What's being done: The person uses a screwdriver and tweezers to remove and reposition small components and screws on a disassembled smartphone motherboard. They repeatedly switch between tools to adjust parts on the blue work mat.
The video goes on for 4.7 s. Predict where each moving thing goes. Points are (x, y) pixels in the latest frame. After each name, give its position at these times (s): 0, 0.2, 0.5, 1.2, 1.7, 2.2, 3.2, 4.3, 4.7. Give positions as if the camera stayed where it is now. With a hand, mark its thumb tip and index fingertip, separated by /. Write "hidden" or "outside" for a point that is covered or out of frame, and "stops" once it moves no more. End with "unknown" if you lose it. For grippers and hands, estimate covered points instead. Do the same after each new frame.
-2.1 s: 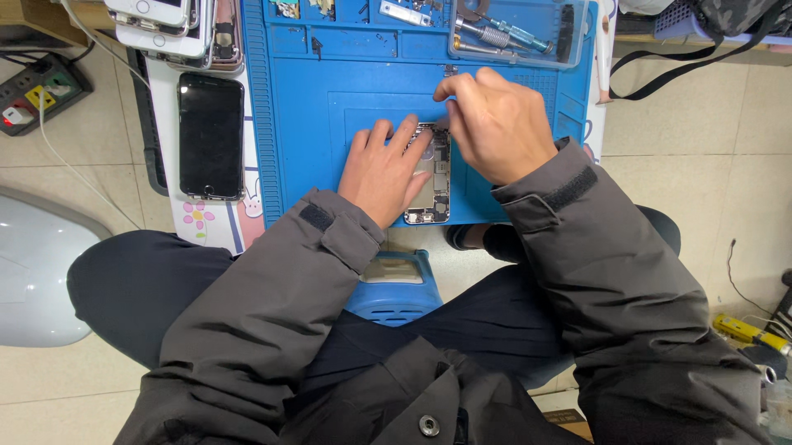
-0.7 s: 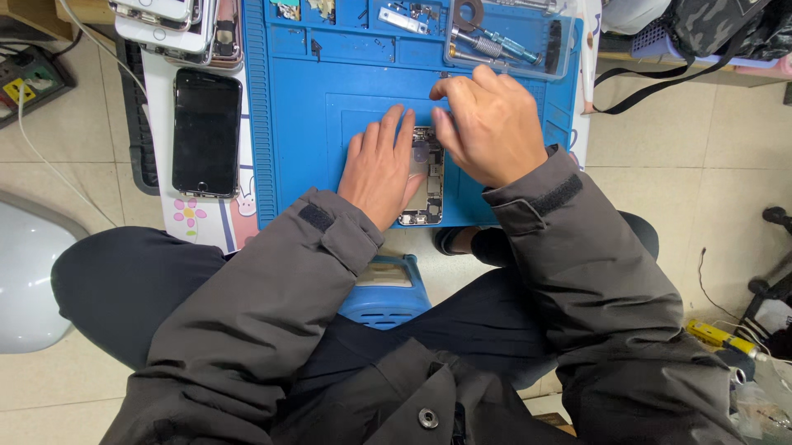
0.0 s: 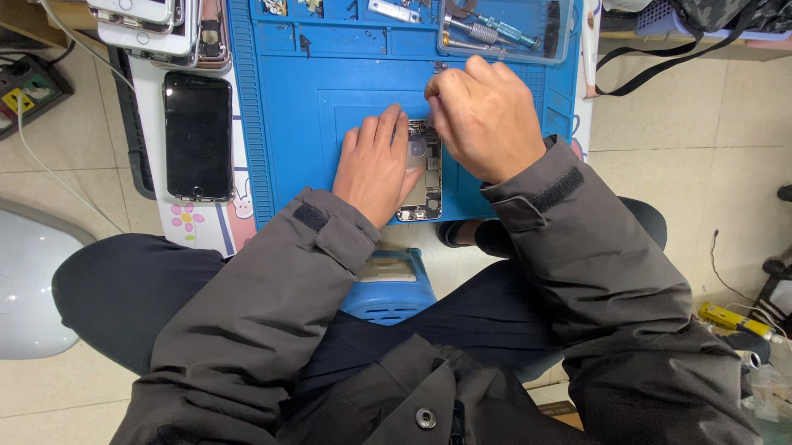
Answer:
silver precision screwdriver: (432, 117) (432, 118) (433, 117) (491, 65) (520, 15) (514, 18) stops
left hand: (422, 170)/(405, 115) (424, 171)/(406, 115) (423, 170)/(406, 115) (422, 170)/(419, 121) (421, 169)/(421, 123) (423, 170)/(422, 124) (422, 170)/(418, 132) stops
right hand: (436, 93)/(438, 97) (443, 110)/(435, 96) (445, 106)/(437, 96) (502, 57)/(496, 54) (542, 19)/(533, 2) (533, 31)/(527, 21) (476, 114)/(479, 96) (447, 121)/(443, 120) (447, 121)/(441, 121)

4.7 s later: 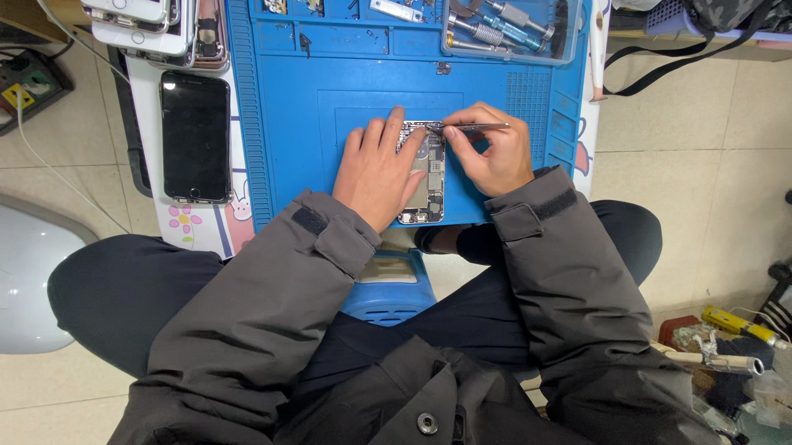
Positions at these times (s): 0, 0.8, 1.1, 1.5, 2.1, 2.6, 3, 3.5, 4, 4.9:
curved metal tweezers: (470, 127) (475, 124) (481, 126) (480, 127) (500, 129) (484, 149) (483, 151) (481, 151) (481, 150) (483, 131)
left hand: (422, 173)/(419, 133) (422, 157)/(416, 127) (417, 145)/(418, 136) (419, 144)/(419, 144) (417, 142)/(416, 142) (417, 138)/(418, 138) (418, 140)/(419, 140) stops
right hand: (449, 124)/(444, 124) (451, 123)/(444, 124) (450, 129)/(444, 131) (451, 132)/(446, 133) (467, 130)/(466, 126) (452, 143)/(445, 145) (451, 145)/(444, 145) (447, 146)/(442, 148) (447, 145)/(442, 147) (450, 137)/(445, 135)

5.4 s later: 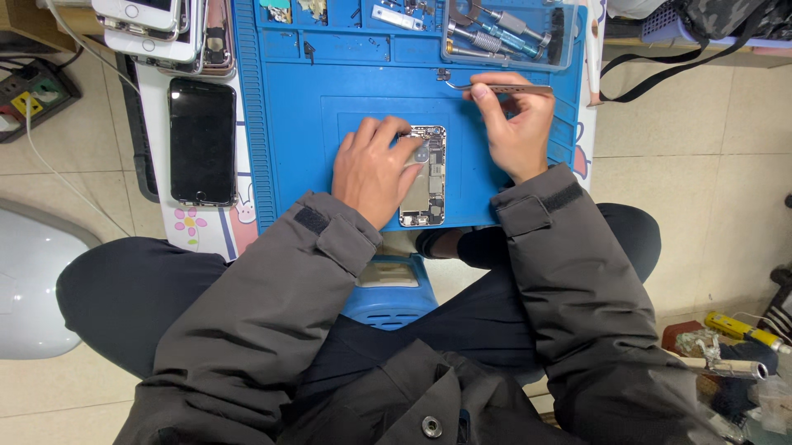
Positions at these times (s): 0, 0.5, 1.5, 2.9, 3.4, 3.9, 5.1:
curved metal tweezers: (497, 88) (457, 81) (452, 79) (480, 141) (494, 102) stops
silver screwdriver with ribbed grip: hidden hidden hidden outside outside outside (531, 77)
right hand: (476, 84)/(471, 79) (441, 82)/(437, 74) (439, 80)/(436, 71) (490, 138)/(474, 106) (512, 38)/(513, 36) (533, 6)/outside (515, 80)/(516, 83)

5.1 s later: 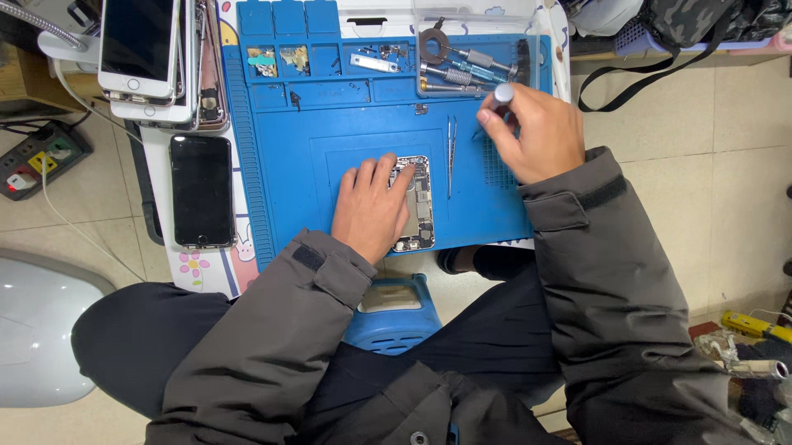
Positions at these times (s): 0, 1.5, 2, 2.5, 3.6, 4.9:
silver screwdriver with ribbed grip: (495, 109) (434, 151) (433, 153) (428, 152) stops
right hand: (483, 111)/(486, 113) (421, 151)/(423, 151) (419, 151)/(423, 152) (417, 154)/(421, 153) (422, 156)/(420, 146) (426, 151)/(422, 138)

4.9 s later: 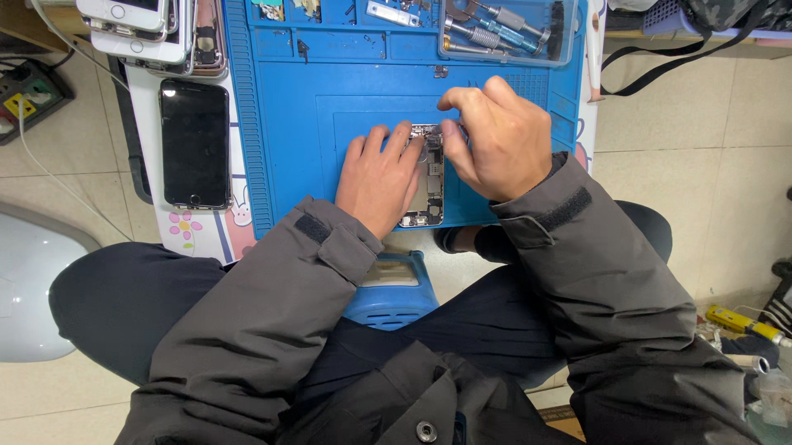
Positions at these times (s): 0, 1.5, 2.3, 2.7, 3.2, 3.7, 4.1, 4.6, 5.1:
silver screwdriver with ribbed grip: (453, 124) (448, 125) (454, 123) (450, 126) (458, 120) (474, 121) (471, 124) (472, 125) outside
left hand: (417, 166)/(419, 137) (417, 168)/(419, 143) (419, 164)/(420, 136) (419, 165)/(419, 138) (418, 168)/(420, 138) (420, 165)/(420, 138) (426, 154)/(422, 145) (425, 154)/(425, 149) (426, 157)/(425, 152)
right hand: (447, 118)/(445, 103) (454, 121)/(444, 107) (440, 118)/(444, 106) (460, 121)/(448, 106) (460, 107)/(457, 105) (488, 96)/(483, 92) (486, 98)/(482, 94) (486, 99)/(482, 95) outside

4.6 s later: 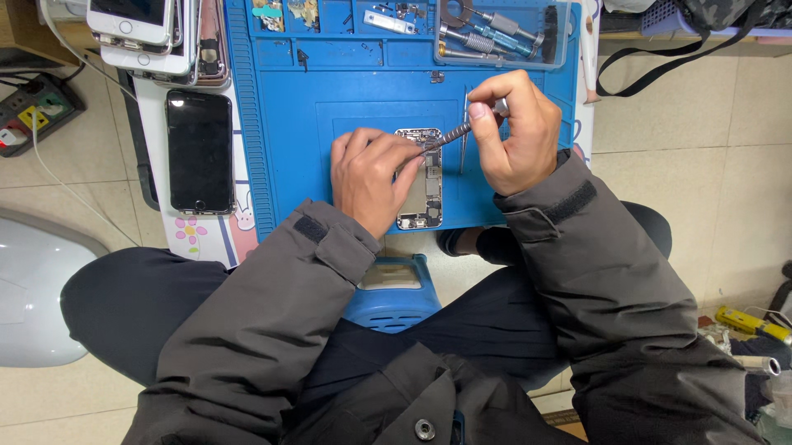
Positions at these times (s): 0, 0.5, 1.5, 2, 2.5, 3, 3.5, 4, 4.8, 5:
curved metal tweezers: (464, 136) (464, 136) (464, 136) (479, 117) (496, 129) (505, 129) (495, 143) (492, 147) stops
silver screwdriver with ribbed grip: (463, 129) outside outside stops
left hand: (422, 157)/(422, 152) (423, 160)/(422, 156) (427, 162)/(424, 159) (420, 151)/(418, 150) (422, 148)/(425, 144) (416, 140)/(420, 135) (417, 141)/(420, 135) (417, 143)/(421, 139) stops
right hand: (479, 103)/(474, 99) outside (488, 76)/(486, 60) (473, 121)/(465, 112) (481, 116)/(479, 110) (466, 125)/(466, 124) (449, 136)/(452, 138) (446, 142)/(448, 146) stops

